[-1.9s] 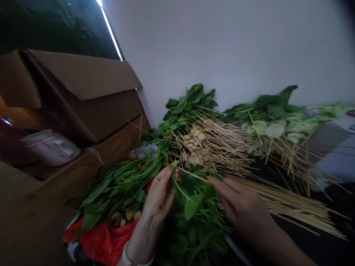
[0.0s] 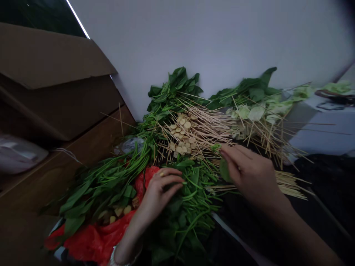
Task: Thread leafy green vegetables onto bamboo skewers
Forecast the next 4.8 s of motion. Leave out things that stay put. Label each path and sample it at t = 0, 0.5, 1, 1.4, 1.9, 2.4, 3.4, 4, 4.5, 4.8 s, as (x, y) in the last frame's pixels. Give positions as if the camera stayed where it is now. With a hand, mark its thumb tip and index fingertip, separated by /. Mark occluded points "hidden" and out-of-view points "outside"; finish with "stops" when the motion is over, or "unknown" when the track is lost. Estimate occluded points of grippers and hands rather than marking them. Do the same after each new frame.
bamboo skewer: (223, 149) (191, 170) (189, 171) (189, 172) (189, 174) (219, 150) (195, 170) (194, 169) (193, 171) (192, 174)
green leaf with holes: (225, 168) (213, 200) (211, 200) (211, 200) (211, 203) (228, 177) (221, 196) (220, 196) (218, 198) (216, 201)
broad green leaf: (179, 185) (162, 188) (159, 193) (159, 195) (162, 200) (196, 167) (184, 194) (183, 193) (180, 196) (179, 196)
green vegetable stem: hidden hidden hidden hidden hidden hidden (161, 159) (165, 161) (167, 162) (168, 165)
left hand: (182, 185)/(186, 183) (159, 164)/(159, 160) (159, 166)/(160, 163) (161, 166)/(163, 163) (168, 172)/(170, 168) (180, 170)/(185, 165) (165, 162)/(167, 158) (166, 167)/(165, 162) (168, 168)/(166, 165) (171, 171)/(170, 167)
right hand: (225, 157)/(216, 147) (207, 177)/(196, 175) (204, 178)/(196, 181) (204, 178)/(196, 181) (202, 180)/(193, 185) (224, 160)/(215, 154) (210, 173)/(202, 178) (208, 174)/(200, 178) (207, 176)/(199, 181) (206, 179)/(198, 186)

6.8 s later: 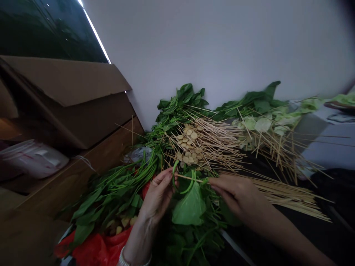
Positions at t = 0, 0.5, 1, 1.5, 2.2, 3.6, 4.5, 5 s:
bamboo skewer: (201, 181) (200, 181) (199, 184) (226, 163) (227, 165) (199, 186) (198, 183) (197, 178)
green leaf with holes: (227, 211) (227, 211) (223, 217) (237, 188) (239, 193) (224, 218) (212, 207) (187, 182)
broad green leaf: (189, 206) (189, 206) (186, 208) (203, 177) (204, 183) (186, 212) (176, 204) (153, 189)
green vegetable stem: (192, 177) (193, 176) (190, 178) (213, 152) (212, 155) (189, 180) (173, 174) (141, 166)
green vegetable stem: (175, 171) (173, 170) (177, 173) (209, 152) (209, 155) (186, 179) (171, 174) (138, 166)
small leafy green sprig: hidden hidden hidden hidden (180, 188) (173, 191) (168, 183) (138, 175)
left hand: (174, 175)/(173, 169) (174, 177)/(172, 170) (177, 179)/(177, 175) (171, 176)/(172, 170) (180, 191)/(182, 190) (172, 179)/(168, 177) (182, 188)/(181, 176) (154, 173)/(148, 163)
right hand: (214, 186)/(208, 194) (214, 186)/(208, 192) (209, 189)/(205, 197) (232, 171)/(222, 167) (234, 172)/(223, 170) (210, 191)/(210, 205) (209, 189)/(202, 192) (219, 183)/(218, 193)

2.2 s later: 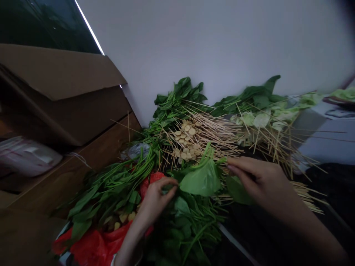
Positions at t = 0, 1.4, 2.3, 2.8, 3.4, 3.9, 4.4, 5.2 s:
bamboo skewer: (225, 161) (197, 182) (196, 179) (195, 174) (256, 102) (240, 115) hidden hidden
green leaf with holes: (237, 189) (221, 213) (210, 203) (185, 179) (265, 84) hidden hidden hidden
broad green leaf: (202, 180) (183, 209) (173, 200) (150, 186) (238, 60) (216, 97) stops
green vegetable stem: (210, 151) (187, 176) (171, 170) (137, 163) hidden hidden hidden hidden
green vegetable stem: (207, 151) (184, 175) (168, 170) (134, 163) hidden hidden hidden hidden
small leafy green sprig: (177, 185) (171, 187) (165, 180) (135, 172) (228, 77) hidden hidden hidden
left hand: (178, 188)/(180, 186) (169, 176)/(166, 174) (180, 184)/(178, 172) (151, 170)/(145, 160) (146, 165)/(143, 159) (155, 167)/(153, 162) (161, 173)/(159, 169) (190, 198)/(195, 198)
right hand: (232, 168)/(222, 166) (208, 188)/(208, 201) (207, 185)/(200, 188) (217, 179)/(216, 189) (261, 116)/(255, 114) (243, 129)/(243, 126) (239, 172)/(236, 177) (232, 172)/(230, 177)

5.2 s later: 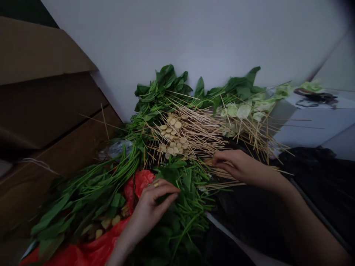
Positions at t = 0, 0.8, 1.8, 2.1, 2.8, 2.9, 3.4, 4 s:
bamboo skewer: (214, 164) (201, 161) (181, 171) (180, 176) (178, 177) stops
long green leaf: hidden (169, 186) (151, 193) (156, 200) (169, 193) (169, 193) (169, 195) (174, 206)
left hand: (177, 196)/(181, 195) (181, 211)/(178, 210) (155, 172)/(156, 165) (160, 174)/(161, 169) (160, 176)/(157, 170) (160, 176)/(157, 170) (159, 175)/(157, 169) (169, 180)/(172, 178)
right hand: (217, 165)/(215, 170) (206, 163)/(200, 166) (192, 174)/(185, 177) (187, 177)/(181, 182) (188, 180)/(182, 187) (188, 179)/(182, 186) (188, 179)/(180, 186) (184, 182)/(179, 185)

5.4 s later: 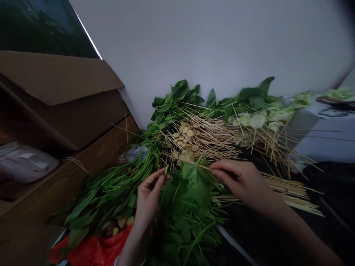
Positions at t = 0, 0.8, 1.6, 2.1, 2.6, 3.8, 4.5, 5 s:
bamboo skewer: (207, 168) (192, 181) (193, 177) (190, 180) (190, 182) (217, 161) (214, 163) (194, 176)
long green leaf: (196, 183) (191, 200) (204, 201) (203, 202) (201, 205) (213, 185) (210, 186) (204, 203)
green vegetable stem: (166, 173) (166, 183) (171, 183) (167, 183) (169, 185) (203, 166) (200, 169) (189, 183)
green vegetable stem: hidden hidden hidden hidden hidden hidden (176, 184) (167, 182)
left hand: (167, 176)/(166, 171) (168, 178)/(168, 173) (172, 178)/(172, 174) (168, 177)/(167, 172) (171, 179)/(168, 175) (170, 193)/(179, 190) (177, 188)/(179, 183) (167, 177)/(170, 172)
right hand: (213, 171)/(208, 174) (199, 184)/(193, 189) (201, 182)/(197, 188) (199, 183)/(198, 192) (199, 185)/(197, 196) (220, 164)/(215, 167) (216, 167)/(211, 169) (202, 180)/(198, 187)

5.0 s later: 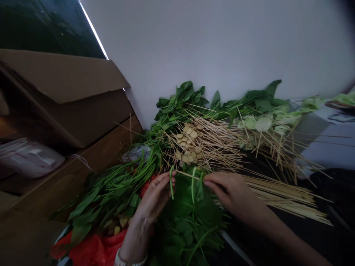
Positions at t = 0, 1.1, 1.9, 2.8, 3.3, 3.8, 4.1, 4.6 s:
bamboo skewer: (198, 178) (194, 184) (209, 169) (197, 179) (194, 183) (193, 185) stops
long green leaf: (208, 205) (205, 209) (215, 196) (214, 208) (212, 210) (209, 209) stops
green vegetable stem: (193, 185) (189, 189) (208, 176) (203, 188) (200, 191) (198, 193) stops
green vegetable stem: (171, 183) (173, 186) (205, 180) (201, 191) (198, 195) (196, 197) stops
green vegetable stem: hidden hidden (177, 184) (171, 179) (172, 180) (173, 179) (173, 179) (176, 181)
left hand: (171, 177)/(174, 173) (175, 178)/(178, 177) (179, 179)/(180, 177) (172, 178)/(172, 172) (173, 179)/(173, 174) (175, 180)/(172, 177) (174, 180)/(171, 177) (176, 182)/(175, 182)
right hand: (207, 182)/(202, 189) (202, 187)/(200, 197) (213, 173)/(209, 180) (208, 183)/(205, 192) (205, 187)/(204, 197) (203, 189)/(201, 199) (201, 189)/(199, 198) (200, 189)/(200, 200)

